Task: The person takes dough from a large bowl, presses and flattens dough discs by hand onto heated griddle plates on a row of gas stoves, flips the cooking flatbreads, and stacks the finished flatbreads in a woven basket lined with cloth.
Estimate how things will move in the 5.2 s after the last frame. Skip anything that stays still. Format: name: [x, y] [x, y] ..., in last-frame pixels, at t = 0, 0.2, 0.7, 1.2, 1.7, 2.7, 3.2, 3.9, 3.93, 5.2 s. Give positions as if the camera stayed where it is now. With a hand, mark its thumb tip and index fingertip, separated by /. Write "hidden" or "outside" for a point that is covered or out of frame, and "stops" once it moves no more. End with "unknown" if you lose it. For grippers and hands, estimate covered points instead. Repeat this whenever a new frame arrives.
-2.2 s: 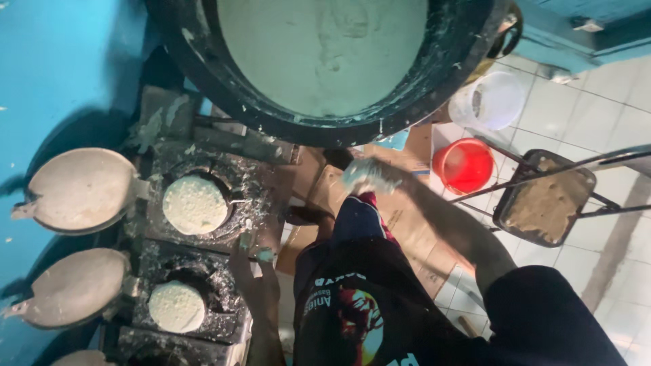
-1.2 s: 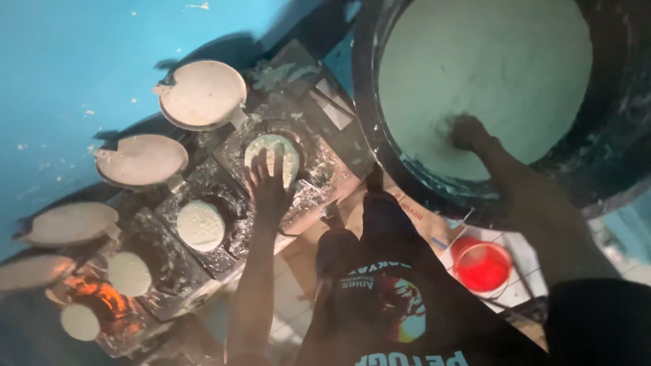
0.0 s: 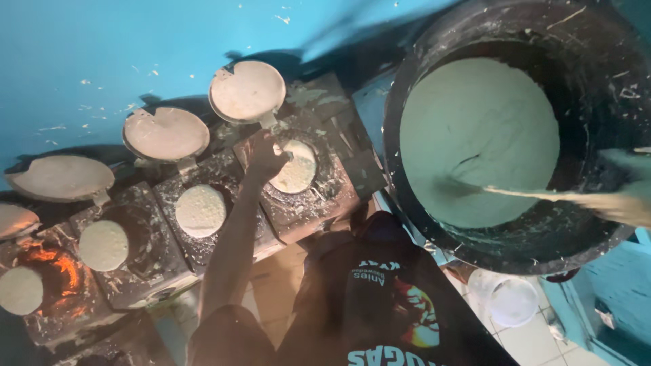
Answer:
lump of sticky white dough: [629, 203] [593, 192] [534, 173] [540, 192] [512, 186] [298, 151] [299, 152] [297, 156] [300, 152] [337, 171]
thin round flatbread: [292, 167] [292, 167] [292, 167] [298, 183] [301, 200] [200, 209] stops
left hand: [294, 154]/[282, 137] [296, 168]/[288, 154] [241, 204]/[228, 191] [289, 203]/[268, 194] [297, 223]/[297, 218] [218, 231]/[214, 212] [220, 253]/[213, 235] [227, 212]/[208, 199] [228, 208]/[207, 195] [229, 220]/[205, 210]
right hand: [558, 243]/[537, 225] [596, 258]/[576, 233] [533, 154]/[538, 143] [525, 178]/[532, 169] [509, 166]/[510, 157] [294, 163]/[299, 153] [293, 171]/[301, 162] [290, 163]/[293, 158] [292, 159]/[296, 155] [347, 156]/[323, 173]

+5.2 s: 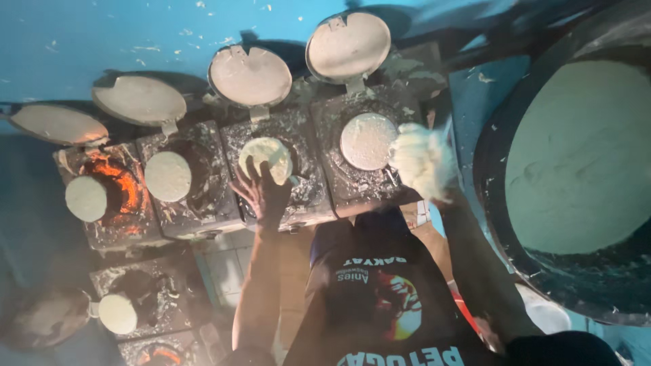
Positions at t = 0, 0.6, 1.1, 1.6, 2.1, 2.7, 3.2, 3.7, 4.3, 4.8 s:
lump of sticky white dough: [422, 160] [411, 185] [370, 214] [273, 162] [303, 151] [281, 153] [289, 149] [298, 161] [191, 147] [212, 150]
thin round flatbread: [265, 161] [266, 158] [205, 146] [172, 171] [168, 174] [168, 174] [168, 174] [166, 170] [70, 297] [120, 307]
left hand: [287, 179]/[265, 164] [278, 178]/[272, 166] [190, 146]/[191, 136] [182, 194]/[180, 184] [185, 208]/[170, 184] [203, 186]/[189, 171] [209, 193]/[185, 175] [179, 183]/[166, 175] [99, 307]/[91, 299] [149, 323]/[139, 313]
right hand: [438, 146]/[406, 158] [427, 160]/[385, 169] [376, 191]/[351, 188] [253, 179]/[267, 160] [280, 168]/[297, 154] [268, 168]/[281, 153] [293, 124]/[291, 131] [291, 135]/[274, 150] [185, 164]/[195, 155] [208, 170]/[218, 157]

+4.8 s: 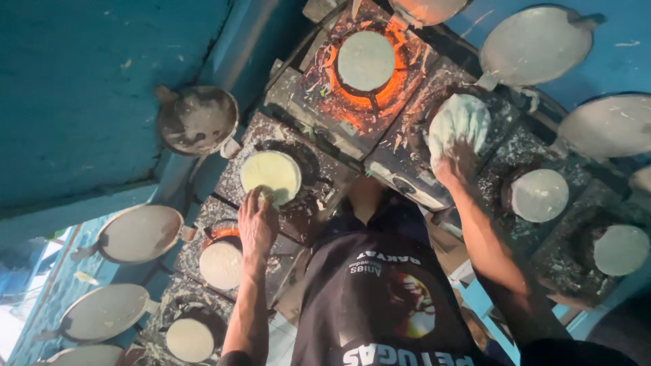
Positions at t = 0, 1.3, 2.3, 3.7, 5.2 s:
lump of sticky white dough: [459, 124] [480, 121] [538, 142] [373, 54] [394, 36]
thin round flatbread: [366, 60] [366, 60] [361, 52] [265, 177] [265, 179]
left hand: [272, 211]/[270, 194] [354, 112]/[355, 79] [363, 66]/[341, 38] [286, 202]/[279, 187] [303, 181]/[269, 179]
right hand: [438, 135]/[447, 130] [501, 107]/[484, 113] [559, 131]/[521, 114] [366, 64]/[361, 56] [392, 14]/[380, 16]

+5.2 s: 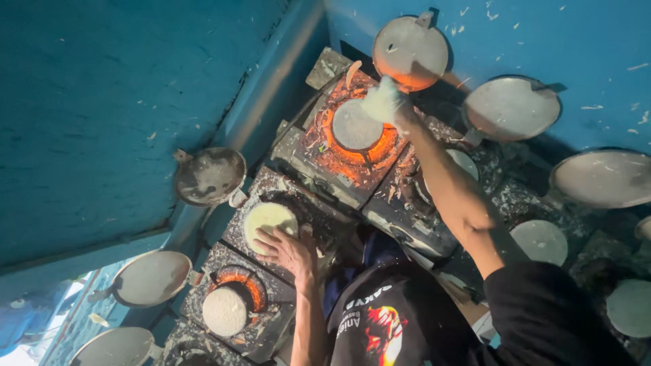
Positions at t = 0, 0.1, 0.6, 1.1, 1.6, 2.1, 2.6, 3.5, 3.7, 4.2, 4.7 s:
lump of sticky white dough: [381, 102] [396, 100] [337, 176] [269, 230] [270, 233] [268, 215] [279, 151] [281, 231] [241, 290] [227, 299] [234, 293]
thin round flatbread: [271, 227] [271, 227] [183, 269] [223, 304] [221, 308] [221, 308] [221, 308] [174, 324] outside outside outside
left hand: [305, 228]/[274, 226] [301, 229]/[277, 226] [197, 296]/[180, 289] [251, 320]/[240, 313] [240, 311]/[232, 307] [251, 315]/[240, 307] [257, 324]/[240, 311] [183, 341]/[173, 336] outside outside outside
right hand: [378, 85]/[368, 87] [386, 90]/[376, 92] [330, 174]/[324, 180] [256, 250]/[259, 238] [256, 252]/[259, 239] [251, 228]/[258, 218] [273, 166]/[272, 177] [276, 226]/[269, 225] [238, 293]/[232, 289] [226, 310]/[213, 298] [232, 307]/[219, 294]

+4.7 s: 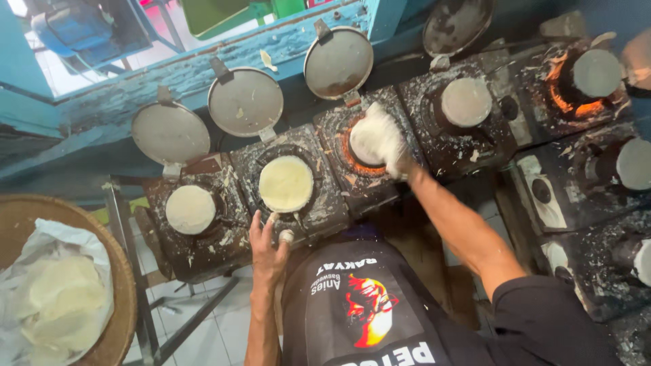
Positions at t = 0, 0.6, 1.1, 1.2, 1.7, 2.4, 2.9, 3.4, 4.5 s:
lump of sticky white dough: [378, 137] [367, 134] [406, 118] [424, 119] [413, 171] [296, 173] [301, 167] [290, 173] [319, 144]
thin round flatbread: [286, 184] [286, 184] [286, 184] [286, 184] [284, 183] [187, 205] stops
left hand: [287, 235]/[274, 213] [302, 210]/[294, 196] [312, 181]/[285, 156] [301, 178]/[273, 154] [306, 187]/[291, 186] [201, 229]/[196, 217] [216, 251]/[201, 228] [219, 238]/[207, 225] [226, 236]/[202, 219]
right hand: [368, 148]/[361, 130] [359, 135]/[354, 124] [418, 92]/[393, 100] [436, 96]/[410, 102] [428, 142]/[391, 156] [289, 187]/[284, 177] [294, 189]/[297, 183] [281, 185]/[280, 168] [308, 162]/[289, 148]

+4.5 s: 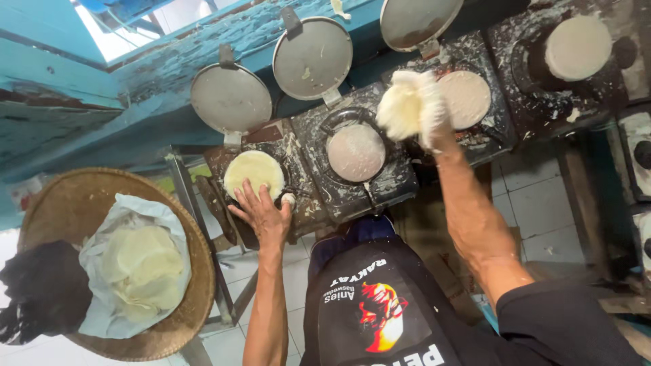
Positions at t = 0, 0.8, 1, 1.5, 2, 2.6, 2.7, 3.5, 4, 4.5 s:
lump of sticky white dough: [411, 107] [335, 221] [314, 247] [283, 242] [280, 214] [279, 176] [285, 168] [270, 163] [285, 131] [260, 137]
thin round flatbread: [254, 177] [216, 182] [145, 254] [129, 268] [144, 258] stops
left hand: [288, 203]/[264, 187] [205, 198]/[210, 188] [129, 266]/[132, 255] [120, 297]/[127, 283] [144, 280]/[120, 287] outside/[50, 329] [43, 358]/[45, 321] outside/[63, 352] [209, 356]/[186, 324] [279, 312]/[265, 288]
right hand: [400, 129]/[371, 112] [349, 212]/[324, 204] [325, 263]/[307, 252] [271, 223]/[264, 218] [281, 206]/[272, 187] [278, 196]/[280, 191] [281, 185]/[285, 182] [258, 183]/[252, 170] [271, 126]/[267, 119] [253, 137]/[244, 133]

